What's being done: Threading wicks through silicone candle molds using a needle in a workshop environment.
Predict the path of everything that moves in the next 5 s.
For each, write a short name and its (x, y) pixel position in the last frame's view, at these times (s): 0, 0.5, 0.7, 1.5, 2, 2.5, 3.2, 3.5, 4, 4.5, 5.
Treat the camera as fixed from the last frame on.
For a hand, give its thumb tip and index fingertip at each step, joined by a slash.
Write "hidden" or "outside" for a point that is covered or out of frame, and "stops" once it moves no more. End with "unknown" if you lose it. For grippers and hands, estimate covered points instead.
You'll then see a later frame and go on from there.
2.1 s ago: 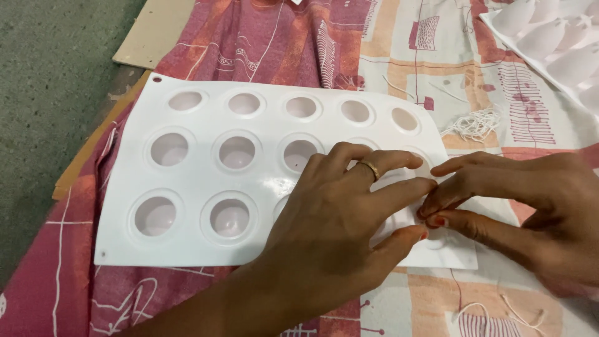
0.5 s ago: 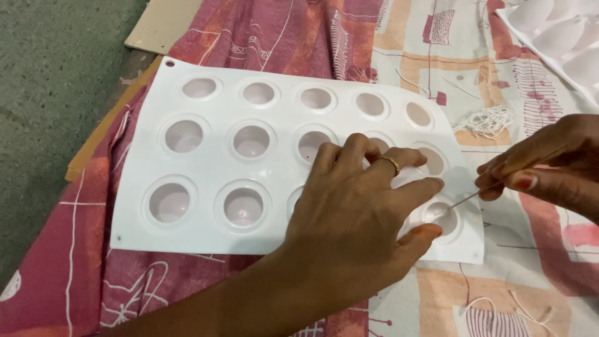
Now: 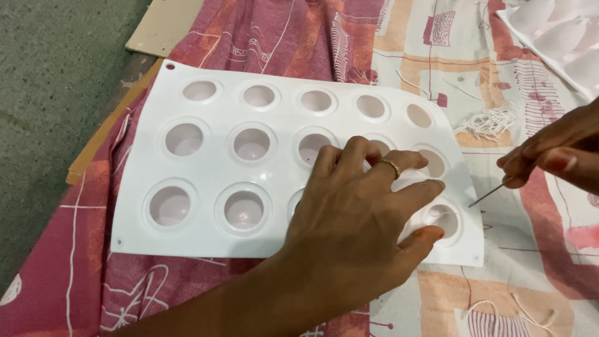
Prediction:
long metal needle: (476, 185) (478, 171) (478, 166) (408, 186) (418, 147) (414, 165) (407, 182) (408, 188) (401, 195) (416, 179) (412, 173)
bundle of white wicks: (488, 124) (488, 124) (488, 124) (488, 124) (494, 127) (473, 181) (473, 200) (473, 204) (471, 199) (480, 189) (492, 147)
short white wick: hidden hidden hidden hidden hidden hidden hidden hidden hidden (455, 181) (444, 194)
left hand: (430, 239)/(437, 190) (438, 234)/(439, 183) (443, 220)/(442, 185) (426, 146)/(427, 169) (419, 147)/(426, 160) (434, 164)/(427, 177) (430, 181)/(429, 179) (436, 186)/(439, 176) (443, 194)/(444, 193) (438, 191)/(436, 196) (435, 178)/(432, 186)

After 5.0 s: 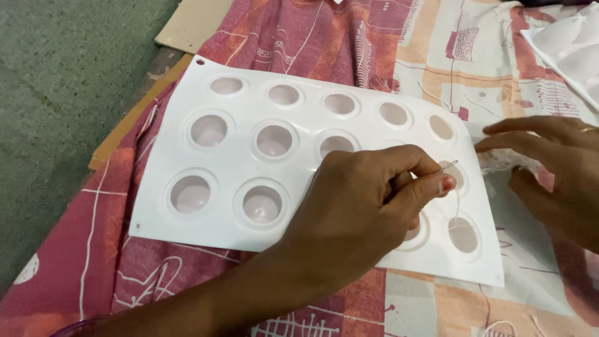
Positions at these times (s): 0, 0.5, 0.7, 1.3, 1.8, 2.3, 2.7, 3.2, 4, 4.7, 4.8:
long metal needle: (426, 179) (428, 180) (435, 181) (430, 183) (434, 187) (443, 188) (443, 196) (456, 208) (452, 213) (445, 213) (424, 207)
left hand: (450, 184)/(445, 193) (445, 184)/(438, 196) (447, 186)/(442, 195) (447, 191)/(438, 198) (452, 198)/(446, 202) (452, 201)/(445, 206) (458, 203)/(451, 211) (450, 209)/(439, 209) (448, 223)/(437, 209) (446, 221)/(436, 213) (446, 216)/(441, 213)
right hand: (517, 167)/(494, 141) (465, 207)/(476, 156) (457, 218)/(465, 172) (465, 208)/(461, 193) (457, 215)/(456, 179) (463, 204)/(456, 190) (475, 189)/(457, 194) (472, 185)/(461, 194) (456, 187)/(449, 192) (468, 177)/(457, 187) (467, 182)/(455, 188)

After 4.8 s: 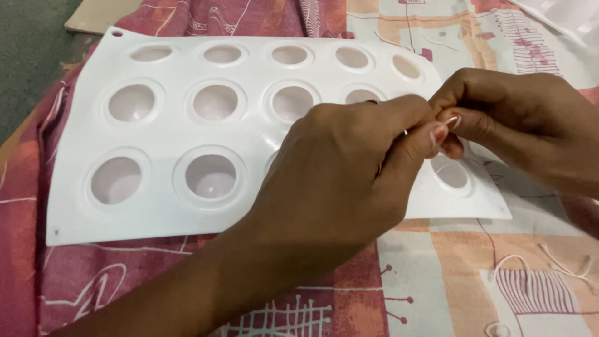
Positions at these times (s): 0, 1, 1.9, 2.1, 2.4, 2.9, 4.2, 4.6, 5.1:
long metal needle: (412, 131) (408, 128) (401, 134) (397, 125) (414, 76) (374, 92) (405, 128) (405, 135) (428, 86)
short white wick: hidden (473, 142) (471, 152) (471, 134) (483, 123) (479, 124) (445, 134) (440, 135) (444, 130)
left hand: (441, 133)/(433, 136) (430, 122)/(429, 134) (439, 127)/(422, 135) (426, 118)/(417, 120) (417, 85)/(418, 79) (386, 19)/(399, 73) (425, 131)/(427, 128) (423, 140)/(425, 131) (427, 94)/(423, 93)
right hand: (450, 117)/(438, 130) (471, 105)/(457, 103) (453, 118)/(446, 109) (451, 106)/(449, 98) (472, 77)/(467, 75) (462, 95)/(453, 96) (462, 119)/(444, 117) (462, 134)/(445, 122) (461, 137)/(453, 121)

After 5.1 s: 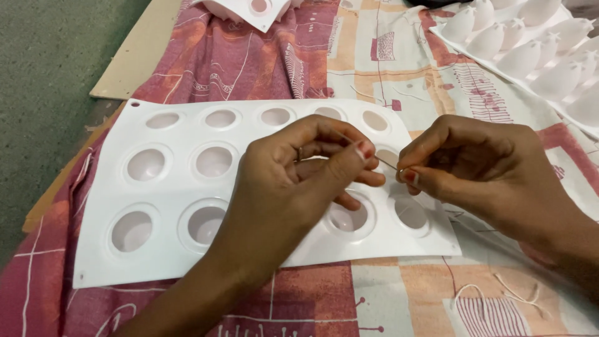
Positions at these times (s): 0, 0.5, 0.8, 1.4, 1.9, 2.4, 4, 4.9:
long metal needle: (370, 154) (341, 169) (331, 171) (314, 83) (321, 92) (323, 110) (315, 163) (379, 188)
short white wick: (401, 175) (397, 194) (415, 180) (412, 177) (418, 179) (418, 182) (447, 170) (401, 187)
left hand: (366, 161)/(369, 156) (334, 132)/(357, 147) (331, 138)/(353, 148) (261, 90)/(279, 81) (276, 95)/(290, 89) (276, 92)/(292, 101) (320, 115)/(343, 136) (393, 196)/(380, 196)
right hand: (414, 182)/(407, 168) (406, 194)/(399, 184) (402, 172)/(395, 169) (406, 153)/(395, 161) (404, 159)/(395, 164) (404, 157)/(395, 164) (487, 140)/(484, 139) (405, 175)/(390, 179)

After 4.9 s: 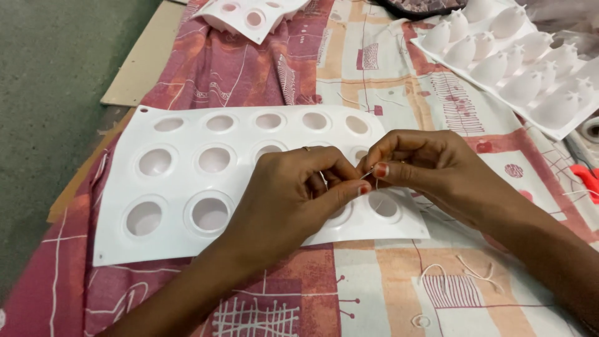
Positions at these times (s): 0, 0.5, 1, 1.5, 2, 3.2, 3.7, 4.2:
right hand: (379, 172)/(368, 176) (380, 176)/(366, 174) (378, 180)/(365, 177) (377, 183)/(364, 177) (384, 178)/(370, 175) (379, 182)/(367, 166) (377, 188)/(368, 177) (376, 182)/(372, 177)

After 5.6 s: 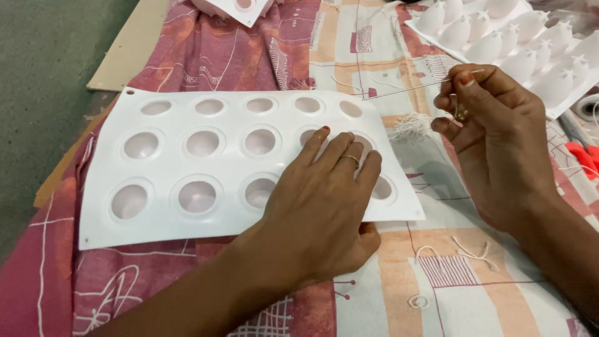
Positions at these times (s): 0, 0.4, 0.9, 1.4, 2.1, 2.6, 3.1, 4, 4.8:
white silicone mold with round cavities: (247, 164) (232, 154) (243, 148) (239, 147) (249, 162) (244, 164) (243, 160) stops
long metal needle: (423, 85) (465, 64) (459, 84) (470, 82) (435, 117) (459, 101) (445, 130) (437, 126) (410, 121)
short white wick: (457, 101) (496, 90) (491, 96) (504, 90) (468, 121) (497, 107) (487, 125) (476, 124) (437, 138)
short white wick: hidden hidden hidden hidden (363, 189) (353, 194) (350, 205) (367, 196) (373, 187)
left hand: (368, 226)/(375, 157) (356, 138)/(333, 138) (329, 103)/(327, 115) (311, 93)/(339, 116) (326, 78)/(363, 143) (326, 131)/(339, 150) (322, 130)/(344, 140) (322, 102)/(351, 140) (332, 141)/(338, 117)
right hand: (462, 81)/(455, 84) (506, 67)/(498, 69) (511, 70)/(501, 77) (527, 71)/(522, 79) (492, 92)/(491, 89) (528, 81)/(525, 91) (517, 97)/(514, 102) (503, 96)/(501, 94) (457, 114)/(459, 117)

